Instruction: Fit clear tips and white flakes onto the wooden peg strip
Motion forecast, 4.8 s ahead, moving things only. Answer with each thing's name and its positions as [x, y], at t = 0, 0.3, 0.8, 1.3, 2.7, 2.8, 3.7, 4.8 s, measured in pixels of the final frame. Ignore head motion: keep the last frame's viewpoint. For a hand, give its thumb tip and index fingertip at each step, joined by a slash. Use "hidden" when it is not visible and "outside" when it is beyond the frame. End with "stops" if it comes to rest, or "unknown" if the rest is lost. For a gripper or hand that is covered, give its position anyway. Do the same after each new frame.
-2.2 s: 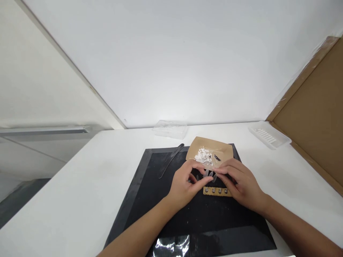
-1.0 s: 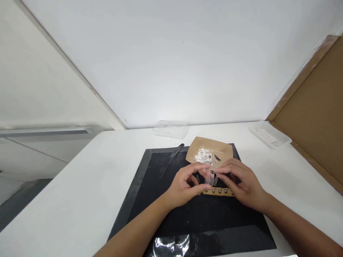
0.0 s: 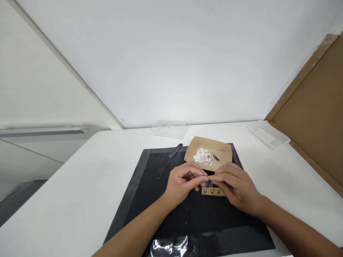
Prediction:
thin clear plastic nail-tip runner: [208, 177] [208, 175] [208, 172] [207, 169] [209, 168] [209, 168] [210, 170] [211, 178]
clear nail tip: [212, 182] [211, 183] [212, 180] [213, 177] [213, 175] [213, 175] [213, 178] [212, 181]
left hand: [208, 179]/[204, 179] [206, 173]/[203, 175] [203, 173]/[203, 174] [199, 168]/[200, 173] [199, 171]/[196, 177] [201, 173]/[201, 169] [205, 179]/[211, 174] [204, 178]/[209, 178]
right hand: [216, 182]/[207, 180] [217, 180]/[208, 177] [217, 177]/[211, 176] [219, 174]/[213, 174] [221, 170]/[217, 172] [220, 171]/[217, 173] [218, 174]/[212, 171] [217, 179]/[213, 180]

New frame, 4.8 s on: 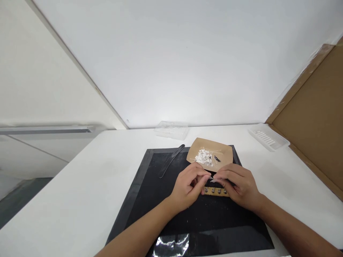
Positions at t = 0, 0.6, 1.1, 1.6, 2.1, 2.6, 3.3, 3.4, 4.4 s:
thin clear plastic nail-tip runner: [212, 177] [213, 176] [213, 177] [214, 177] [214, 176] [210, 172] [210, 171] [210, 171] [208, 184]
left hand: [206, 178]/[211, 178] [209, 180]/[214, 176] [209, 179]/[215, 177] [212, 181]/[213, 177] [209, 180]/[212, 182] [203, 174]/[204, 177] [186, 167]/[186, 174] stops
right hand: [218, 178]/[214, 179] [218, 178]/[215, 180] [216, 179]/[214, 180] [217, 178]/[216, 179] [216, 178]/[220, 182] [217, 175]/[221, 180] [219, 175]/[222, 179] [219, 175]/[222, 179] [217, 185]/[216, 188]

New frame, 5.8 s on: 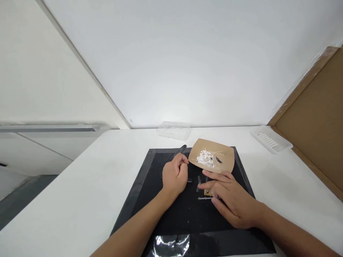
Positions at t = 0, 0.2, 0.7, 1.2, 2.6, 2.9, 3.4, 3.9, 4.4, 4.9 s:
thin clear plastic nail-tip runner: [206, 198] [210, 187] [215, 179] [213, 187] [217, 177] [216, 179] [214, 174] [217, 178] [217, 180] [217, 177]
clear nail tip: hidden hidden hidden hidden [216, 183] [216, 180] [216, 177] [218, 181] [221, 175] [223, 170]
left hand: [183, 164]/[186, 166] [187, 167]/[191, 171] [194, 171]/[200, 168] [209, 189]/[220, 184] [208, 182]/[214, 176] [210, 182]/[217, 178] [209, 178]/[213, 174] [211, 183]/[215, 178] [212, 186]/[217, 181] [210, 181]/[214, 178]
right hand: [214, 200]/[212, 203] [220, 191]/[216, 193] [221, 183]/[221, 187] [215, 189]/[212, 189] [212, 191]/[212, 183] [216, 182]/[215, 182] [214, 184]/[219, 186] [216, 184]/[222, 186] [216, 184]/[221, 185] [225, 167]/[225, 176]

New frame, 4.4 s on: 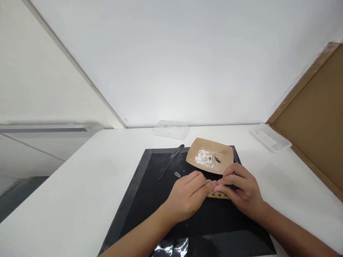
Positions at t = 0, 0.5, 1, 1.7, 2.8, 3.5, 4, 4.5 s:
thin clear plastic nail-tip runner: [217, 181] [216, 179] [215, 178] [215, 183] [213, 170] [210, 167] [210, 168] [212, 175]
left hand: [211, 188]/[216, 183] [209, 183]/[213, 179] [212, 181]/[213, 182] [214, 189]/[219, 183] [206, 174]/[208, 175] [204, 172]/[205, 173] [206, 174]/[208, 176] [211, 185]/[218, 184]
right hand: [215, 186]/[220, 187] [224, 168]/[224, 177] [227, 179]/[219, 181] [224, 175]/[220, 184] [222, 175]/[225, 176] [223, 177]/[217, 170] [215, 187]/[213, 165] [215, 183]/[210, 175]

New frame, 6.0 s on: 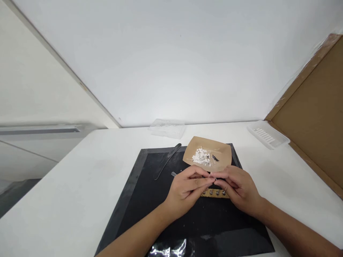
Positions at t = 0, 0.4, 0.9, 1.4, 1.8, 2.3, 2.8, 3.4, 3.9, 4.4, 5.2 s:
left hand: [208, 184]/[218, 181] [209, 183]/[216, 182] [211, 181]/[210, 172] [212, 184]/[213, 183] [211, 181]/[211, 182] [212, 181]/[212, 179] [209, 178]/[211, 176] [208, 180]/[207, 183] [207, 186]/[206, 186] [205, 183]/[205, 184] [204, 186]/[201, 188]
right hand: [216, 181]/[210, 175] [216, 181]/[210, 173] [216, 179]/[209, 171] [214, 181]/[212, 176] [213, 180]/[210, 180] [216, 178]/[210, 181] [217, 172]/[214, 174] [212, 181]/[208, 173] [214, 190]/[211, 180] [215, 179]/[220, 179] [214, 183]/[215, 184]

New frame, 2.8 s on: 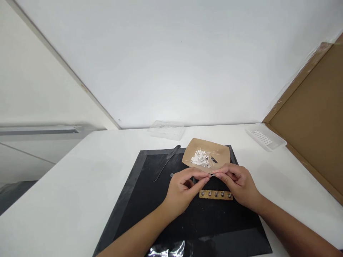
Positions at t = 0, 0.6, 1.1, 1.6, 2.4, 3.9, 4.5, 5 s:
thin clear plastic nail-tip runner: [212, 175] [213, 178] [213, 184] [212, 179] [209, 179] [209, 185] [210, 187] [211, 182]
left hand: [208, 179]/[210, 177] [207, 182]/[206, 184] [206, 187]/[205, 187] [204, 184]/[204, 186] [203, 187]/[200, 189] [204, 187]/[197, 192] [207, 190]/[203, 196] [205, 183]/[204, 188]
right hand: [216, 174]/[213, 176] [211, 182]/[207, 174] [213, 191]/[210, 182] [214, 180]/[219, 180] [213, 184]/[214, 185] [210, 188]/[207, 185] [214, 182]/[213, 187] [210, 185]/[211, 180]

